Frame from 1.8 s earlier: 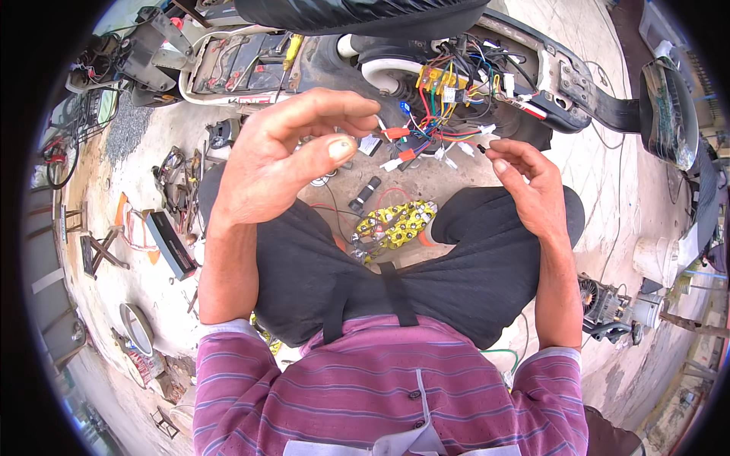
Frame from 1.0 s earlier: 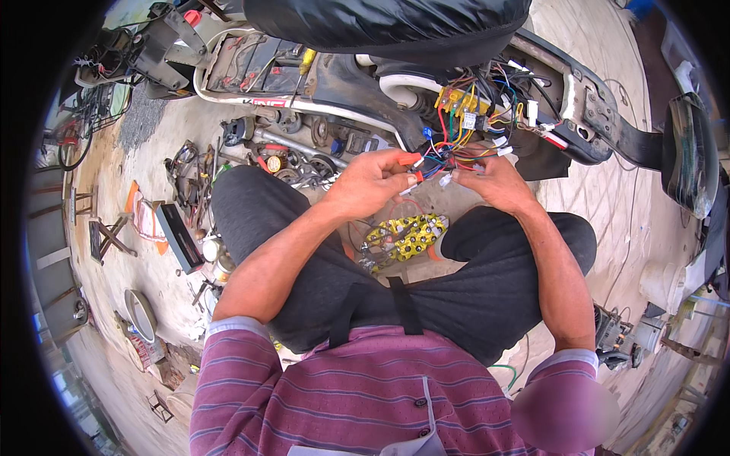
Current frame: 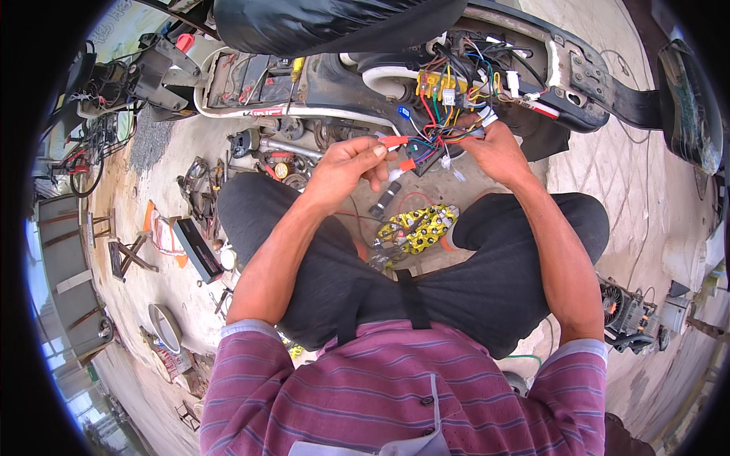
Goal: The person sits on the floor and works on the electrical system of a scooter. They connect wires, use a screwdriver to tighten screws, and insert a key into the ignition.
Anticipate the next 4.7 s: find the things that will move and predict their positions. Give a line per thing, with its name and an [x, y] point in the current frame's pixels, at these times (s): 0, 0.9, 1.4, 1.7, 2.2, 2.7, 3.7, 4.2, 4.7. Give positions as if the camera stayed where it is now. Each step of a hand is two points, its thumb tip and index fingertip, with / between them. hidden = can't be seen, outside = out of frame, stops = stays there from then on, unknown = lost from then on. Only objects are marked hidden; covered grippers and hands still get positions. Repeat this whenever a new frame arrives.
bundle of colored wires with plastic connectors: [438, 139] [439, 139] [440, 143] [440, 146] [442, 153] [440, 154] [453, 147] [431, 143] [431, 143]
yellow-handled screwdriver: [298, 67] [298, 67] [298, 67] [298, 67] [298, 67] [298, 67] [298, 67] [305, 56] [285, 51]
left hand: [384, 148]/[394, 158] [384, 154]/[390, 158] [376, 151]/[386, 145] [377, 149]/[385, 143] [374, 152]/[383, 142] [370, 144]/[377, 134] [294, 84]/[294, 83] [313, 77]/[307, 75] [295, 70]/[289, 71]
right hand: [458, 141]/[456, 132] [464, 146]/[456, 136] [466, 150]/[460, 136] [462, 159]/[457, 152] [457, 171]/[460, 184] [455, 178]/[454, 181] [465, 203]/[476, 187] outside outside

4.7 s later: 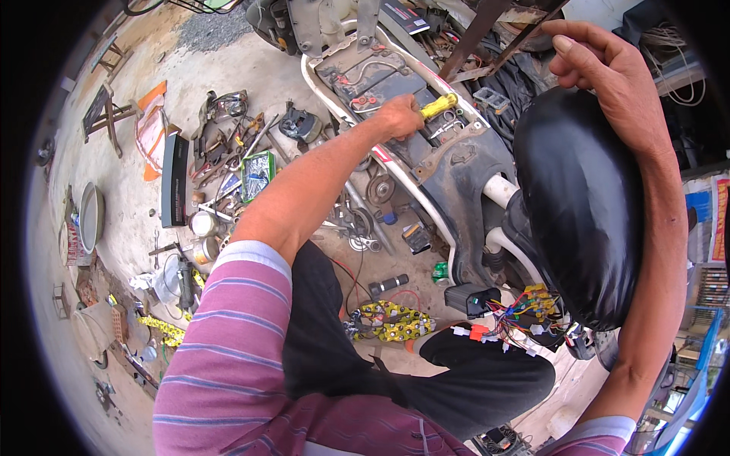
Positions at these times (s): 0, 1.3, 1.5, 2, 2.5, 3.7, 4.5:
yellow-handled screwdriver: [438, 107] [367, 37] [327, 57] [287, 229] [294, 186] [409, 121] [407, 122]
slim metal pliers: [443, 127] [382, 73] [355, 92] hidden hidden hidden hidden
left hand: [423, 126]/[415, 119] [364, 69]/[368, 72] [328, 94]/[330, 96] [292, 249]/[290, 246] [298, 205]/[301, 206] [409, 134]/[395, 126] [403, 134]/[399, 127]
right hand: [563, 44]/[547, 33] [543, 37]/[528, 29] [547, 46]/[537, 38] [556, 68]/[546, 43] [550, 69]/[543, 37] [558, 69]/[545, 53] [558, 71]/[546, 48]

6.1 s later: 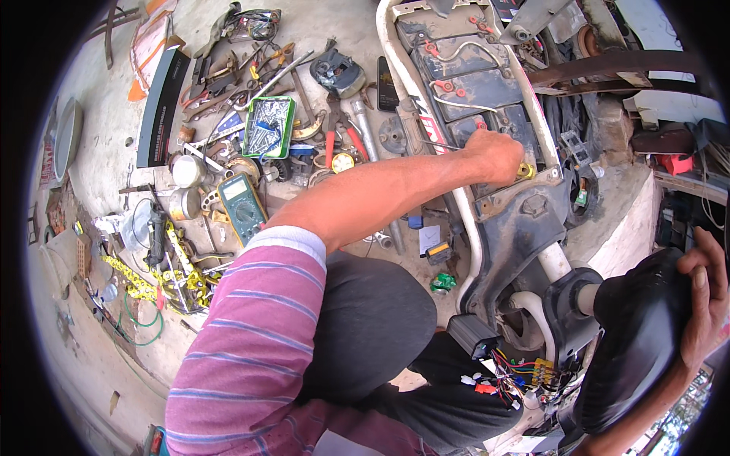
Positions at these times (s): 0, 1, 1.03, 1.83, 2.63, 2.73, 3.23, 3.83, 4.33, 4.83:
yellow-handled screwdriver: [524, 171] [394, 115] [395, 108] [512, 80] [518, 86] [523, 90] hidden hidden hidden hidden
left hand: [499, 172]/[505, 168] [418, 141]/[394, 112] [420, 134]/[399, 102] [527, 106]/[519, 66] [519, 109]/[518, 80] [525, 115]/[526, 87] [543, 123]/[548, 114] [539, 116]/[537, 93] [522, 103]/[533, 86] [526, 109]/[539, 86]
right hand: [696, 268]/[699, 228] [684, 255]/[681, 217] [683, 252]/[681, 215] [686, 254]/[681, 219] [686, 254]/[682, 221] [687, 255]/[683, 222] [686, 260]/[682, 223] [683, 253]/[681, 220] [685, 254]/[682, 219] [686, 258]/[682, 224]

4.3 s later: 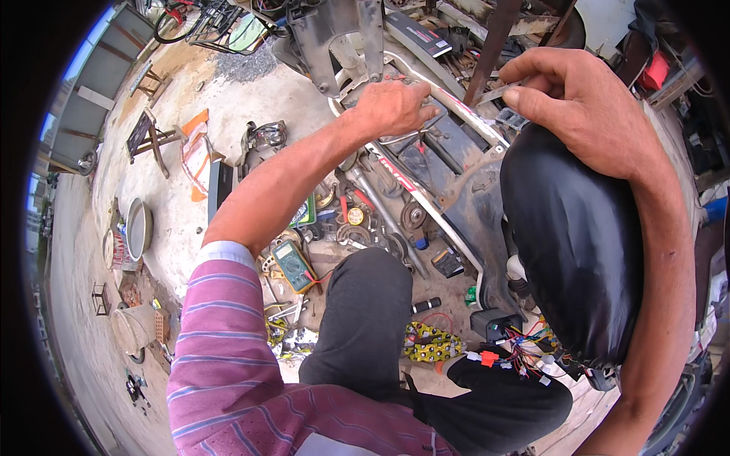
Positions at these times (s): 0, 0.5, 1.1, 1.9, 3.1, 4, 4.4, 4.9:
yellow-handled screwdriver: hidden hidden [416, 113] hidden [410, 127] [422, 110] [427, 103] hidden
left hand: [418, 115]/[426, 98] [422, 117]/[429, 96] [428, 114]/[431, 93] [424, 124]/[436, 100] [409, 128]/[417, 109] [427, 89]/[431, 91] [445, 95]/[442, 102] [448, 87]/[447, 98]

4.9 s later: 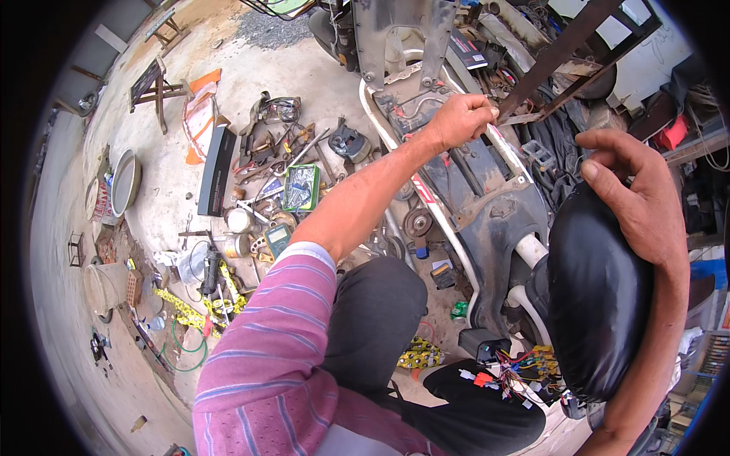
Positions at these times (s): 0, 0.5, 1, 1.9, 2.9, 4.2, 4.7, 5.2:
yellow-handled screwdriver: hidden hidden hidden [473, 128] [351, 81] [406, 47] hidden hidden
left hand: [495, 111]/[490, 121] [497, 114]/[488, 129] [491, 102]/[484, 122] [495, 134]/[481, 136] [356, 72]/[356, 77] [422, 54]/[411, 66] [375, 34]/[383, 35] [347, 35]/[370, 32]

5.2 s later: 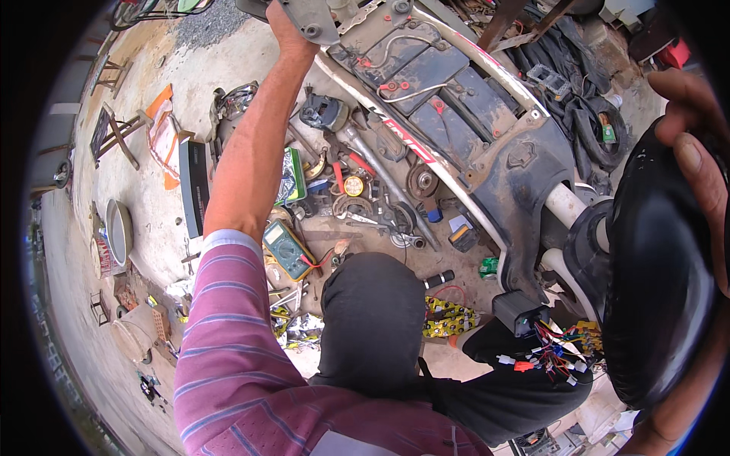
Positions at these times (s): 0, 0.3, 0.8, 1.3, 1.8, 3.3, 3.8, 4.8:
yellow-handled screwdriver: hidden hidden [314, 39] hidden [319, 264] hidden [333, 278] [333, 278]
gray plastic scooter cover panel: [325, 14] [325, 14] [325, 14] [325, 14] [325, 14] hidden [268, 28] hidden
left hand: outside outside [302, 58]/[293, 56] [382, 61]/[359, 52] [331, 237]/[321, 226] outside [252, 15]/[286, 9] [371, 110]/[364, 108]
right hand: [634, 169]/[622, 118] [642, 156]/[627, 105] [651, 131]/[635, 84] [659, 141]/[641, 94] [656, 140]/[638, 91] [669, 97]/[635, 63] [708, 128]/[669, 74] [711, 185]/[684, 105]

